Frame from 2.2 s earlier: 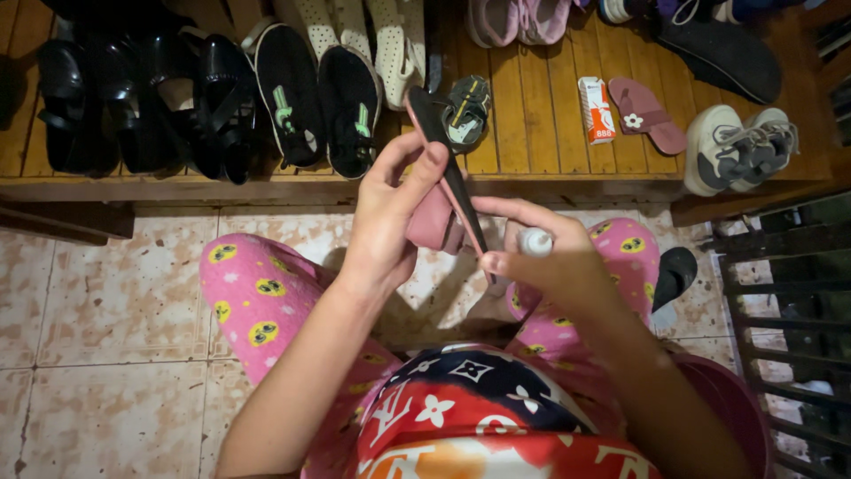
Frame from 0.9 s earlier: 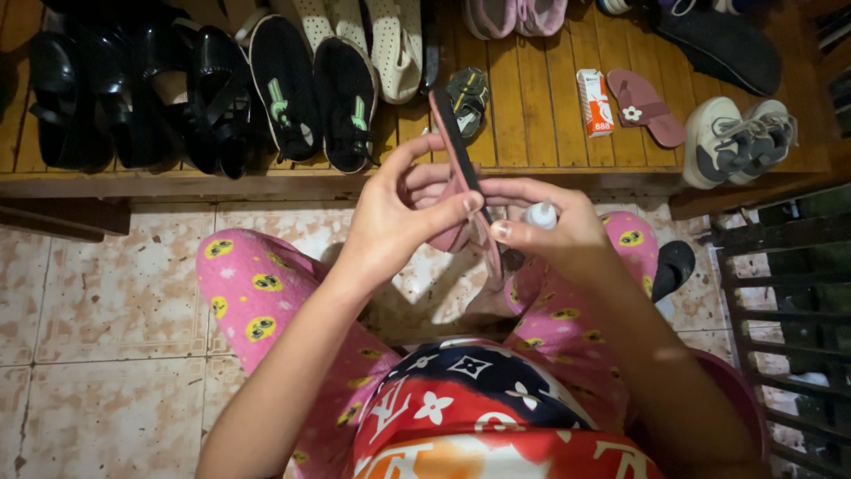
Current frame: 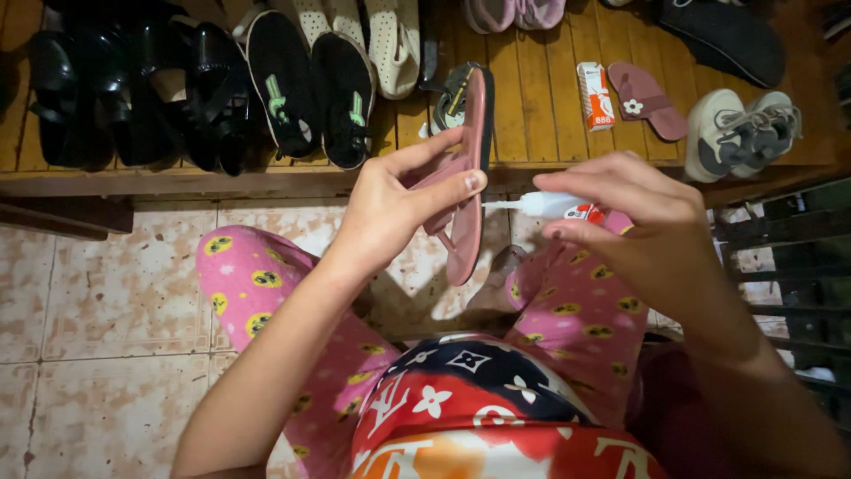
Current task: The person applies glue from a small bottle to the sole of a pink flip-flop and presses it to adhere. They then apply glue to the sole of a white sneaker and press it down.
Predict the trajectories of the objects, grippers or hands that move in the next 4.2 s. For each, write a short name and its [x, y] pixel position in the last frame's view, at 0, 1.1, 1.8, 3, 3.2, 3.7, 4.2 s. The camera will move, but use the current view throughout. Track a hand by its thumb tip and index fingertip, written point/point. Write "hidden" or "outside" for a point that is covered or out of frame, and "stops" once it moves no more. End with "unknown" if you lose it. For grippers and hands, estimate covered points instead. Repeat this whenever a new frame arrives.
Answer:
pink flip-flop with black sole: [469, 173] [471, 175] [469, 175] [463, 164] [461, 162] [454, 156] [451, 156]
small white glue bottle: [558, 206] [560, 201] [558, 199] [552, 206] [548, 211] [541, 226] [534, 238]
left hand: [474, 184]/[462, 136] [475, 177]/[469, 137] [474, 177]/[468, 139] [459, 156]/[456, 118] [457, 152]/[454, 117] [449, 139]/[449, 114] [444, 132]/[450, 115]
right hand: [550, 235]/[545, 180] [549, 226]/[543, 177] [552, 226]/[543, 175] [549, 231]/[539, 180] [547, 238]/[536, 186] [552, 251]/[525, 201] [545, 264]/[522, 216]

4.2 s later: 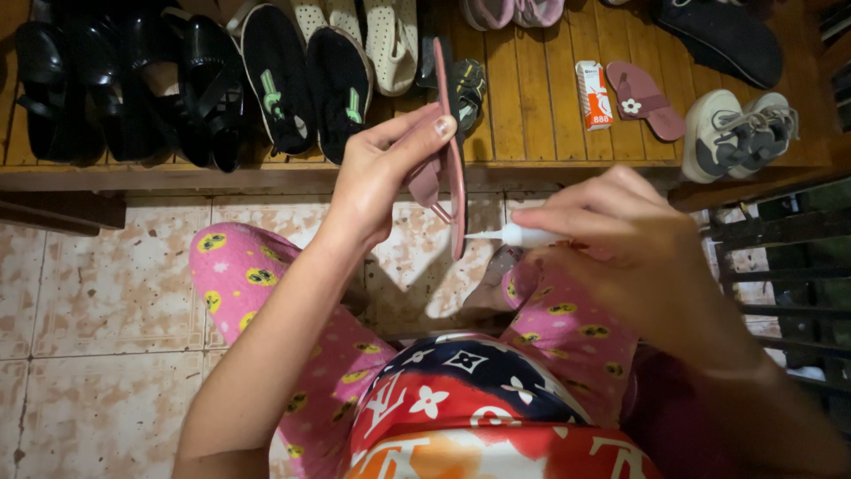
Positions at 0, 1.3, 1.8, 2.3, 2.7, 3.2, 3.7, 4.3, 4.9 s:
pink flip-flop with black sole: [451, 152] [462, 158] [465, 157] [468, 193] [469, 214] [471, 203] [463, 228] [458, 239] [463, 256]
small white glue bottle: [535, 236] [557, 192] [559, 190] [584, 191] [547, 175] [578, 196] [599, 207] [538, 217] [549, 242]
left hand: [444, 128]/[450, 110] [456, 148]/[453, 108] [471, 158]/[462, 113] [469, 184]/[465, 151] [468, 182]/[484, 189] [426, 248]/[407, 205] [429, 248]/[417, 235] [445, 247]/[436, 229] [438, 236]/[426, 219]
right hand: [546, 262]/[523, 213] [549, 214]/[549, 166] [556, 214]/[553, 164] [552, 207]/[565, 150] [501, 201]/[506, 153] [530, 205]/[545, 174] [544, 209]/[548, 181] [495, 239]/[497, 218] [500, 255]/[505, 235]

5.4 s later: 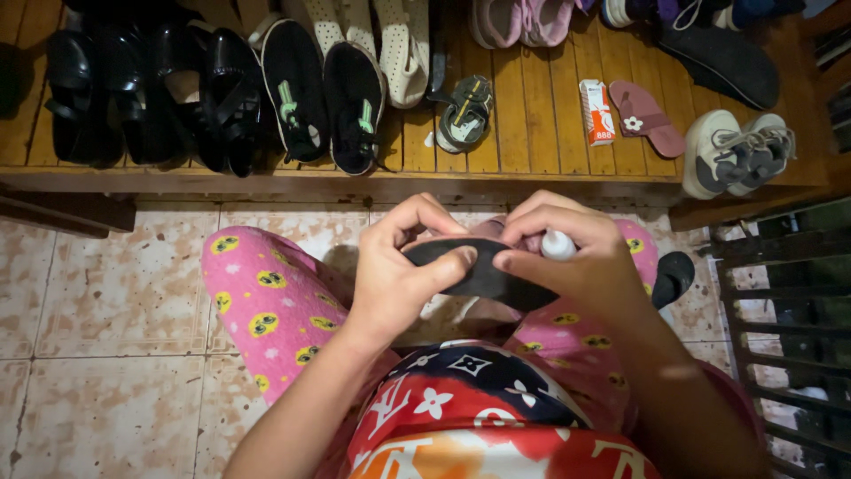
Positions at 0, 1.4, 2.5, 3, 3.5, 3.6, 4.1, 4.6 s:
pink flip-flop with black sole: [479, 267] [462, 269] [461, 245] [473, 244] [478, 231] [482, 233] [473, 228] [437, 228]
small white glue bottle: [557, 245] [571, 236] [552, 210] [557, 211] [571, 231] [570, 232] [571, 219] [577, 201]
left hand: [466, 255]/[455, 240] [479, 256]/[470, 240] [488, 253]/[484, 226] [481, 236]/[446, 202] [474, 236]/[453, 208] [473, 237]/[454, 214] [480, 240]/[457, 218] [463, 242]/[450, 230]
right hand: [503, 265]/[508, 246] [520, 253]/[541, 207] [525, 233]/[513, 195] [513, 229]/[513, 216] [521, 239]/[529, 221] [521, 238]/[529, 222] [525, 235]/[530, 205] [553, 231]/[568, 181]

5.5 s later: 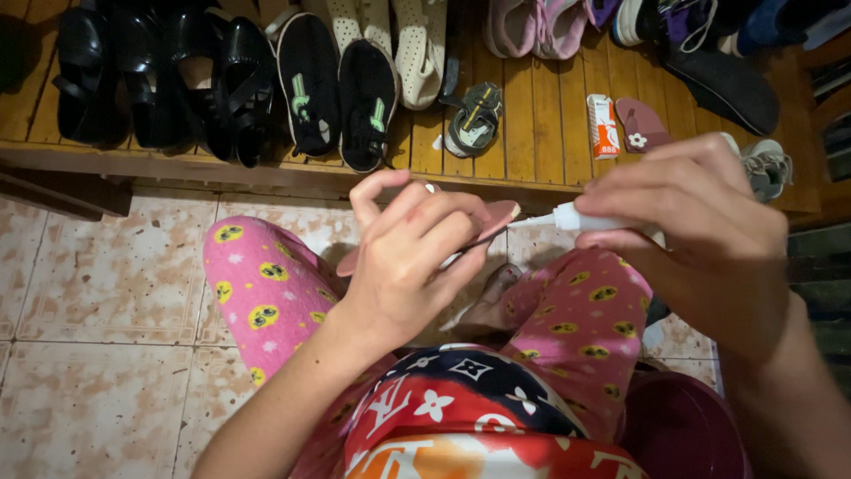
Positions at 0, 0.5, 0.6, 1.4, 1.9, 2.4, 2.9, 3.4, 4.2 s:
pink flip-flop with black sole: [465, 230] [466, 231] [466, 231] [473, 244] stops
small white glue bottle: [594, 217] [586, 219] [586, 219] [613, 217] [621, 215] [618, 215] [609, 217] [618, 213] [549, 205]
left hand: [481, 251]/[471, 235] [481, 253]/[474, 235] [482, 252]/[472, 240] [486, 258]/[471, 252] [488, 259]/[473, 251] [490, 258]/[471, 252] [490, 259]/[475, 252] [490, 256]/[471, 248] [484, 229]/[466, 218]
right hand: [575, 243]/[587, 201] [578, 242]/[588, 203] [581, 241]/[588, 205] [598, 237]/[615, 200] [604, 235]/[624, 201] [606, 236]/[621, 201] [604, 236]/[615, 202] [607, 231]/[621, 200] [516, 218]/[512, 195]

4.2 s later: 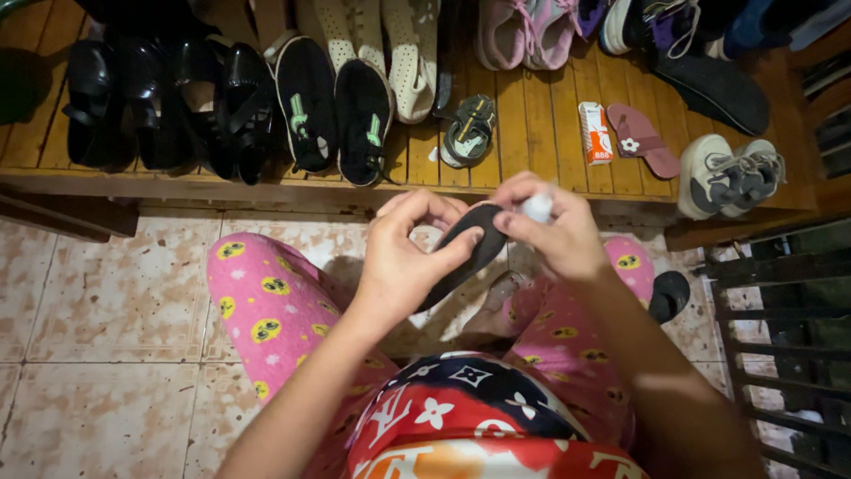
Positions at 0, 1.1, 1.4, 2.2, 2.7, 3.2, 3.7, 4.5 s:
pink flip-flop with black sole: [463, 253] [458, 253] [456, 245] [467, 249] [498, 246] [496, 238] [488, 254] [485, 261]
small white glue bottle: [537, 210] [531, 238] [532, 234] [543, 233] [548, 233] [543, 227] [539, 225] [536, 231]
left hand: [474, 236]/[456, 226] [476, 253]/[464, 238] [473, 243]/[460, 229] [481, 251]/[465, 241] [492, 242]/[486, 229] [501, 244]/[495, 217] [479, 224]/[472, 218] [481, 233]/[472, 230]
right hand: [506, 224]/[501, 202] [495, 247]/[496, 235] [494, 250]/[494, 228] [508, 245]/[509, 231] [515, 243]/[519, 231] [514, 232]/[516, 222] [506, 232]/[510, 223] [503, 237]/[507, 232]

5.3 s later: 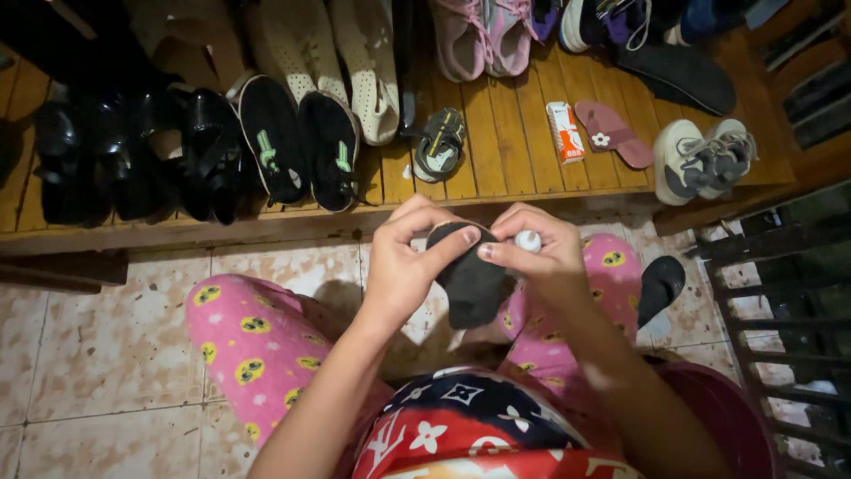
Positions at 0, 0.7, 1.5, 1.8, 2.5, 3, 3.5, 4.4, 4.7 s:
pink flip-flop with black sole: [472, 274] [487, 236] [489, 209] [488, 206] [476, 193] [454, 189] [448, 166] [460, 174] [465, 177]
small white glue bottle: [528, 242] [549, 204] [556, 162] [559, 158] [553, 172] [560, 170] [530, 221] [514, 245] [523, 248]
left hand: [470, 239]/[465, 233] [492, 196]/[488, 177] [483, 163]/[477, 142] [478, 184]/[478, 175] [454, 164]/[457, 156] [431, 165]/[454, 181] [472, 188]/[467, 152] [434, 190]/[413, 142] [436, 191]/[427, 203]
right hand: [488, 254]/[494, 245] [512, 213]/[517, 203] [515, 158]/[515, 148] [522, 150]/[519, 138] [506, 172]/[511, 179] [512, 165]/[516, 148] [491, 210]/[502, 204] [487, 223]/[501, 214] [500, 222]/[512, 214]

